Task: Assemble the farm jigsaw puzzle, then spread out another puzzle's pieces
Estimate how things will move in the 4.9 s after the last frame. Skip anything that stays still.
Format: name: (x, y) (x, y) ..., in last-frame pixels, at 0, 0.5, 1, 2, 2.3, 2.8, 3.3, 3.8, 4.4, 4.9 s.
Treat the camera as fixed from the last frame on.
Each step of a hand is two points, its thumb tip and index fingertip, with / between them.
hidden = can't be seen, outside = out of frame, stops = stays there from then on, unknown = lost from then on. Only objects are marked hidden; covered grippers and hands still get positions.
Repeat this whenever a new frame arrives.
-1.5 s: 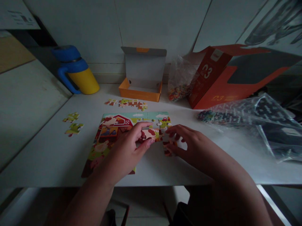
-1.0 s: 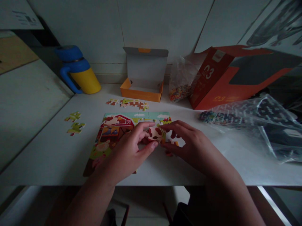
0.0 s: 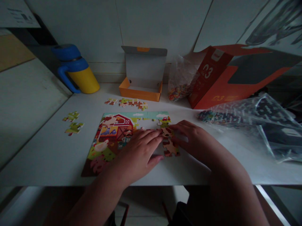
right hand: (174, 137)/(167, 129) (173, 136)/(167, 130) (172, 136)/(166, 127) (172, 134)/(167, 129) (173, 136)/(166, 128) (173, 137)/(166, 128) (173, 134)/(171, 129) (173, 134)/(172, 129) (172, 134)/(170, 128) (166, 138)/(162, 128)

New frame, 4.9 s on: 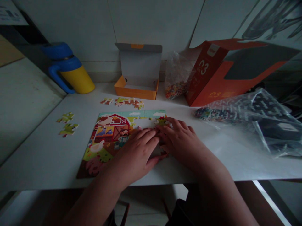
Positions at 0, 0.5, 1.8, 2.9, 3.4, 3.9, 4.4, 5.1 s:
brown-spotted cow rump edge piece: (166, 149) (166, 149) (167, 147) (168, 145) (169, 143) (169, 143) stops
left hand: (160, 156)/(161, 143) (160, 156)/(161, 143) (159, 154)/(163, 139) (159, 154)/(162, 140) (159, 154)/(162, 141) (159, 154)/(163, 140) (158, 156)/(160, 141) (76, 129)/(70, 127)
right hand: (163, 136)/(158, 127) (171, 129)/(165, 126) (173, 155)/(170, 139) (173, 153)/(173, 141) (173, 148)/(169, 136) (171, 148)/(168, 137) (170, 148)/(165, 141) (169, 145)/(167, 140)

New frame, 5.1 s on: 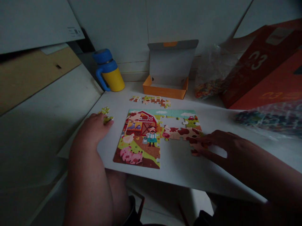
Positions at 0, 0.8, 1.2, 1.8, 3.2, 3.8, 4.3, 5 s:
green puzzle piece with pink spot: (107, 119) (108, 119) (109, 120) (108, 119) (179, 118) (179, 120) stops
left hand: (112, 120)/(107, 118) (113, 123)/(105, 123) (107, 119)/(106, 122) (116, 121)/(107, 120) (143, 122)/(142, 122) (144, 122)/(144, 124) (146, 123)/(144, 125) (108, 107)/(107, 107)
right hand: (200, 147)/(196, 142) (198, 147)/(194, 140) (198, 146)/(194, 140) (199, 145)/(194, 140) (179, 121)/(178, 118) (180, 125)/(175, 119) (178, 125)/(176, 123) (178, 125)/(178, 127)

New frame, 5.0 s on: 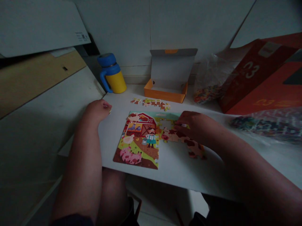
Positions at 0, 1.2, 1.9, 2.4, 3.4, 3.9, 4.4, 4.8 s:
green meadow puzzle piece: (109, 110) (131, 111) (163, 122) stops
cream cow belly puzzle piece: (134, 118) (134, 118) (134, 118) (134, 118) (129, 116) (134, 116) (180, 148) (181, 149)
left hand: (110, 108)/(108, 108) (132, 106)/(125, 107) (135, 107)/(131, 105) (128, 115)/(124, 112) (134, 124)/(128, 114) (137, 113)/(135, 109) (181, 145)/(185, 143) (181, 144)/(184, 142)
right hand: (177, 127)/(176, 129) (173, 123)/(172, 126) (169, 122)/(168, 119) (167, 125)/(168, 121) (168, 126)/(167, 123) (174, 119)/(173, 119) (180, 113)/(180, 115) (178, 115)/(176, 117)

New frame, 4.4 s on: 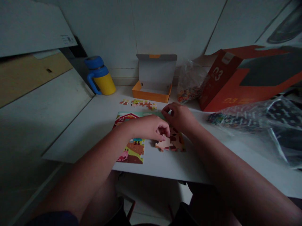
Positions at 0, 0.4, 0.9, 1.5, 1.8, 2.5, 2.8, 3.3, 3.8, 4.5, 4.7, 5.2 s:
white fence puzzle piece: (125, 102) (125, 102) (125, 102) (125, 102) (125, 102) (125, 102) (125, 102) (126, 99) (148, 105) (153, 114) (154, 115) (158, 117)
left hand: (164, 141)/(167, 138) (164, 140)/(167, 138) (166, 148)/(167, 142) (165, 144)/(167, 138) (162, 138)/(162, 138) (123, 102)/(123, 103) (128, 104)/(121, 103) (125, 101)/(121, 100) (145, 105)/(142, 102) (152, 114)/(154, 113) (149, 114)/(153, 113) (149, 115)/(149, 115)

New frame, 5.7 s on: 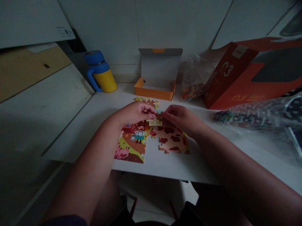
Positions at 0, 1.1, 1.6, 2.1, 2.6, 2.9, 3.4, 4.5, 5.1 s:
white fence puzzle piece: (156, 120) (156, 141) (153, 141) (152, 155) stops
left hand: (155, 118)/(158, 116) (156, 124)/(153, 125) (153, 123)/(154, 125) (154, 124)/(154, 125) (154, 125)/(154, 125) (154, 118)/(153, 120) (146, 105)/(146, 107) (136, 104)/(135, 101) (135, 100)/(131, 101)
right hand: (160, 113)/(165, 117) (157, 138)/(160, 138) (156, 137)/(159, 137) (153, 151)/(159, 150) (153, 153)/(160, 151) (151, 153)/(157, 152) (151, 153)/(156, 150) (159, 120)/(164, 125) (160, 119)/(164, 123)

